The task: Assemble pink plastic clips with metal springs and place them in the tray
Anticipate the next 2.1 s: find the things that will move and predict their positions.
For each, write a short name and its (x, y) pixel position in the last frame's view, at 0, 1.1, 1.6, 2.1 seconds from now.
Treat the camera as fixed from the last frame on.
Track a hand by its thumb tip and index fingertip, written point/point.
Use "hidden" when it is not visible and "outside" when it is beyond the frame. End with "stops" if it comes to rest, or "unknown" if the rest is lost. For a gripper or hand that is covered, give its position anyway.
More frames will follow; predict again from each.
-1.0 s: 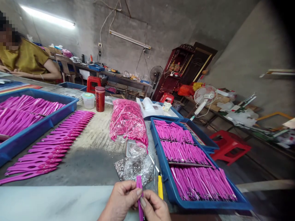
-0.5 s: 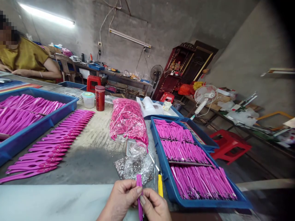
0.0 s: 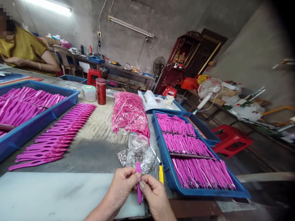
pink plastic clip: (139, 183) (130, 171) (131, 170) (127, 170)
left hand: (144, 173)/(138, 183) (132, 169)/(128, 181) (132, 170)/(130, 181) (130, 165)/(125, 174)
right hand: (139, 180)/(137, 188) (130, 173)/(128, 181) (130, 175)/(128, 182) (133, 171)/(130, 177)

